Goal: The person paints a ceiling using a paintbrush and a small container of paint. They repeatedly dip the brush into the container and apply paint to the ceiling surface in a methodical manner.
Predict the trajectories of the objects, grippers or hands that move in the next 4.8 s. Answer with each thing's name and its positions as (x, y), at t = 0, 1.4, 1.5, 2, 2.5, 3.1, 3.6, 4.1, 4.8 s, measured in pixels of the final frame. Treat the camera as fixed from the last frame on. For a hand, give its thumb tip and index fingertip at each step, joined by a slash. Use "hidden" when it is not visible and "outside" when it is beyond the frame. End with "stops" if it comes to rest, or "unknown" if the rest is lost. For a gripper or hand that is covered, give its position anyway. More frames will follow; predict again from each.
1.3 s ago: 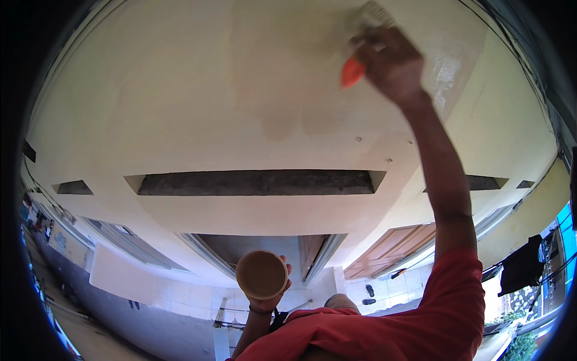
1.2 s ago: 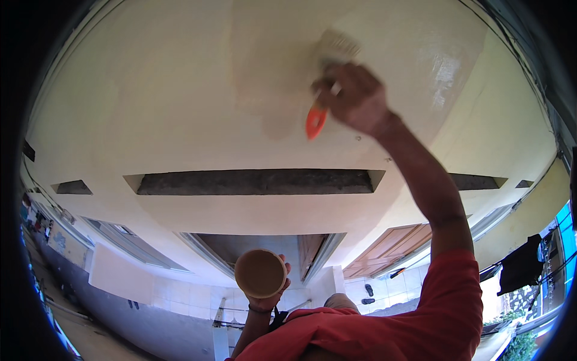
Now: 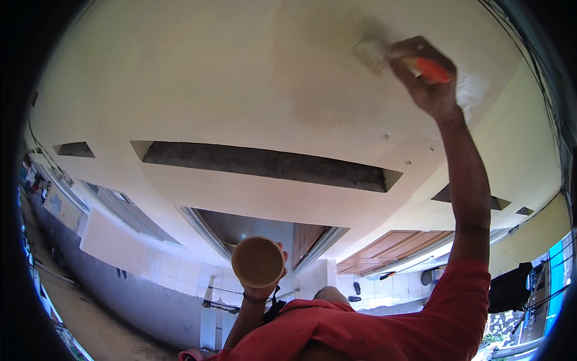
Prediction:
paintbrush with orange-tipped handle: (401, 61) (351, 3) outside (302, 52) (286, 120) (357, 28) (278, 112) (429, 139) (477, 161)
right hand: (393, 60)/(392, 55) (340, 14)/(340, 8) outside (306, 53)/(299, 50) (292, 133)/(289, 131) (337, 35)/(331, 27) (267, 119)/(270, 116) (417, 128)/(421, 127) (470, 151)/(474, 152)

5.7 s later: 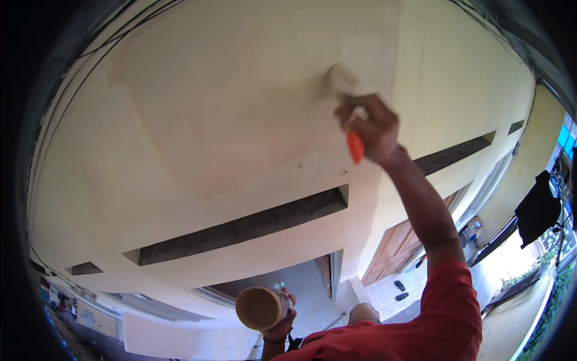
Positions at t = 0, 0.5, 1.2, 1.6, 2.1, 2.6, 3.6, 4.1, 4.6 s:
paintbrush with orange-tipped handle: (348, 111) (406, 10) (404, 1) (157, 33) (139, 44) (269, 172) (321, 256) (298, 281) (328, 255)
small round paint container: (262, 308) (266, 306) (263, 313) (256, 323) (253, 327) (255, 327) (285, 295) stops
left hand: (254, 302)/(266, 286) (253, 303)/(267, 286) (244, 311)/(264, 295) (235, 323)/(251, 305) (234, 330)/(248, 311) (236, 329)/(248, 309) (263, 295)/(289, 282) stops
right hand: (358, 110)/(355, 109) (389, 6)/(392, 0) outside (168, 27)/(160, 27) (128, 55)/(129, 57) (258, 172)/(256, 170) (343, 250)/(337, 247) (321, 270)/(318, 264) (354, 244)/(341, 247)

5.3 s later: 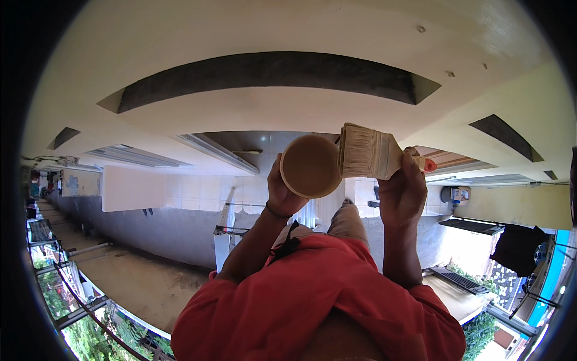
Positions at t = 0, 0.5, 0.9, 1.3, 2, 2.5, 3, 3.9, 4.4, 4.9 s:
paintbrush with orange-tipped handle: (389, 156) (391, 161) (354, 171) (340, 168) (363, 171) (369, 167) (350, 161) (285, 59) (278, 72) (365, 93)
small round paint container: (312, 166) (312, 165) (317, 167) (315, 169) (314, 167) (314, 168) (308, 172) (273, 189) (262, 202) (249, 215)
left hand: (278, 154)/(308, 146) (271, 153)/(303, 142) (276, 153)/(310, 143) (276, 154)/(306, 143) (272, 155)/(304, 144) (271, 157)/(303, 146) (267, 159)/(300, 147) (241, 185)/(268, 167) (235, 195)/(253, 174) (221, 210)/(240, 183)
right hand: (409, 158)/(407, 149) (400, 168)/(416, 155) (341, 176)/(347, 162) (328, 173)/(333, 163) (358, 175)/(370, 158) (394, 160)/(391, 157) (371, 152)/(363, 144) (286, 63)/(305, 53) (273, 75)/(286, 68) (353, 86)/(353, 83)

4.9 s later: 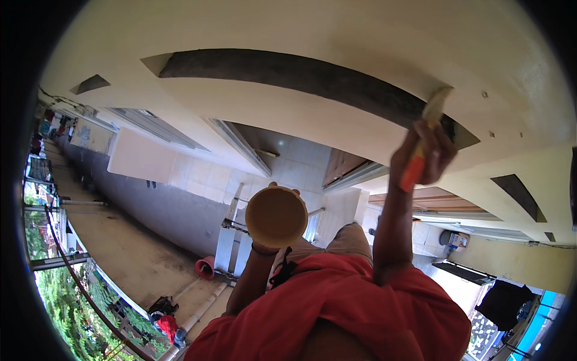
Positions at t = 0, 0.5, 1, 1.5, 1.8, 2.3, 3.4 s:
paintbrush with orange-tipped handle: (426, 135) (386, 108) (478, 176) (481, 151) (438, 111) (427, 79) (507, 160)
small round paint container: (276, 218) (271, 216) (288, 212) (287, 213) (282, 215) (277, 216) (280, 221)
left hand: (249, 206)/(275, 183) (251, 202)/(279, 180) (274, 193)/(303, 175) (272, 196)/(303, 177) (264, 198)/(294, 179) (258, 202)/(288, 180) (265, 203)/(296, 185)
right hand: (415, 125)/(419, 123) (374, 106)/(383, 105) (471, 160)/(475, 164) (472, 141)/(481, 147) (422, 99)/(435, 94) (408, 72)/(420, 72) (501, 152)/(505, 152)

